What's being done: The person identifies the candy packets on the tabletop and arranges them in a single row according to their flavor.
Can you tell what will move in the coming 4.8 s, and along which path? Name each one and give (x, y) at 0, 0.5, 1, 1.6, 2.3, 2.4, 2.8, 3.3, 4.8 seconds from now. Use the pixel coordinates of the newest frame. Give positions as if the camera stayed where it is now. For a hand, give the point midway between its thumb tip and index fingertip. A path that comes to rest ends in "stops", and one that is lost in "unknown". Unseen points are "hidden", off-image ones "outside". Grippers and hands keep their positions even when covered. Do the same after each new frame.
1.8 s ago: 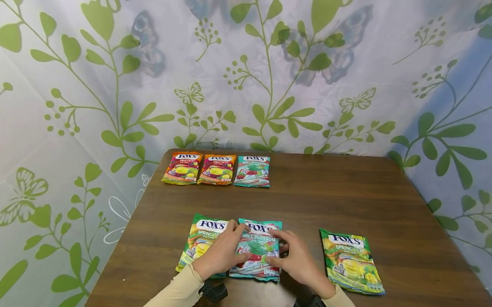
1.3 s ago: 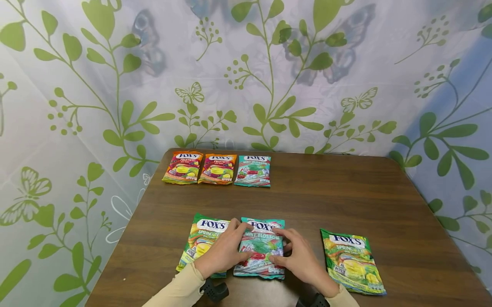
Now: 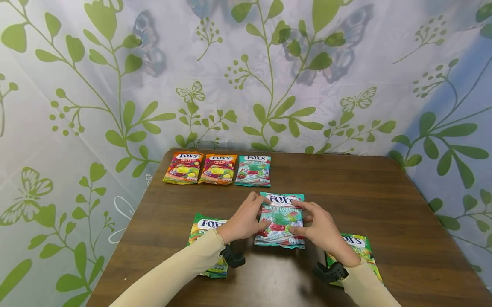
teal Fox's mint candy packet: (281, 221) (287, 205) (293, 190) (294, 178) (291, 173) stops
left hand: (274, 215) (281, 200) (287, 184) (289, 172) (285, 168) (285, 168) (285, 169) (285, 171) (293, 178)
right hand: (294, 217) (300, 201) (307, 187) (308, 175) (302, 171) stops

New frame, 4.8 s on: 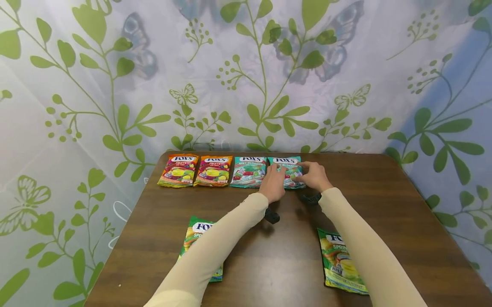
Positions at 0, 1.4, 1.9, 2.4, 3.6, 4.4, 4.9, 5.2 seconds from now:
green Fox's spring tea candy packet: (340, 263) (340, 263) (346, 259) (346, 261) (346, 259) (346, 249) (345, 230) (344, 220)
left hand: (289, 178) (322, 242) (328, 260) (336, 265) (338, 262) (338, 248) (335, 230) (336, 220)
right hand: (300, 171) (363, 237) (366, 259) (364, 261) (362, 260) (360, 247) (358, 226) (358, 218)

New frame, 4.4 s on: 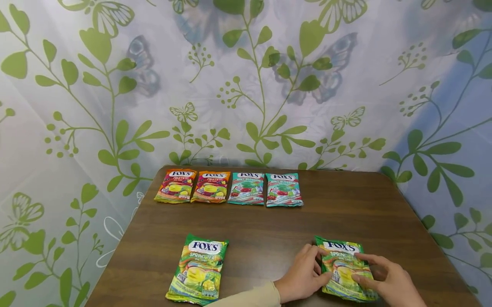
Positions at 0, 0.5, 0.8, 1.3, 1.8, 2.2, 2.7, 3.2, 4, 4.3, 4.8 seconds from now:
green Fox's spring tea candy packet: (344, 269) (342, 250) (341, 239) (337, 219) (334, 205) (329, 195) (326, 192) stops
left hand: (335, 267) (333, 249) (333, 238) (329, 218) (329, 203) (325, 195) (321, 190) (317, 190) (316, 190) (317, 190) (326, 189)
right hand: (357, 266) (356, 245) (355, 236) (349, 219) (345, 205) (341, 195) (337, 191) (334, 190) stops

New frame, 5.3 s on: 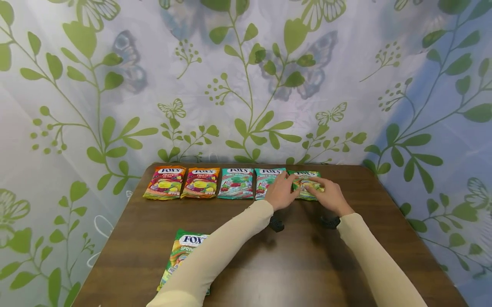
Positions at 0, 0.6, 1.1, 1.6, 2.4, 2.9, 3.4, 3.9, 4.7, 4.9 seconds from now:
green Fox's spring tea candy packet: (184, 255) (184, 255) (184, 255) (187, 262) (189, 262) (190, 260) (198, 259) (214, 255) (245, 245) (252, 239)
left hand: (303, 184) (269, 202) (225, 215) (184, 237) (180, 254) (185, 254) (193, 253) (209, 249) (240, 240) (247, 235)
right hand: (312, 183) (275, 205) (245, 224) (227, 241) (208, 259) (207, 261) (215, 259) (229, 254) (260, 245) (267, 240)

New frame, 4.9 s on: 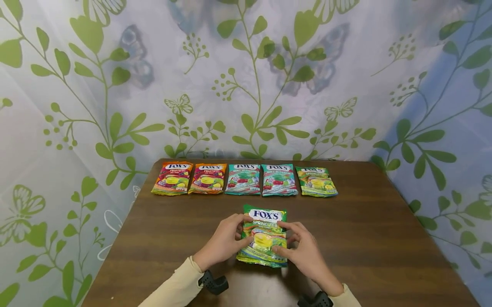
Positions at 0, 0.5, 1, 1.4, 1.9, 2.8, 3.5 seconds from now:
green Fox's spring tea candy packet: (263, 235) (288, 221) (314, 207) (326, 199) (342, 187) (354, 183) (352, 183)
left hand: (257, 231) (281, 215) (307, 199) (320, 192) (336, 181) (347, 180) (348, 183)
right hand: (277, 236) (302, 220) (328, 206) (341, 199) (356, 186) (365, 180) (365, 182)

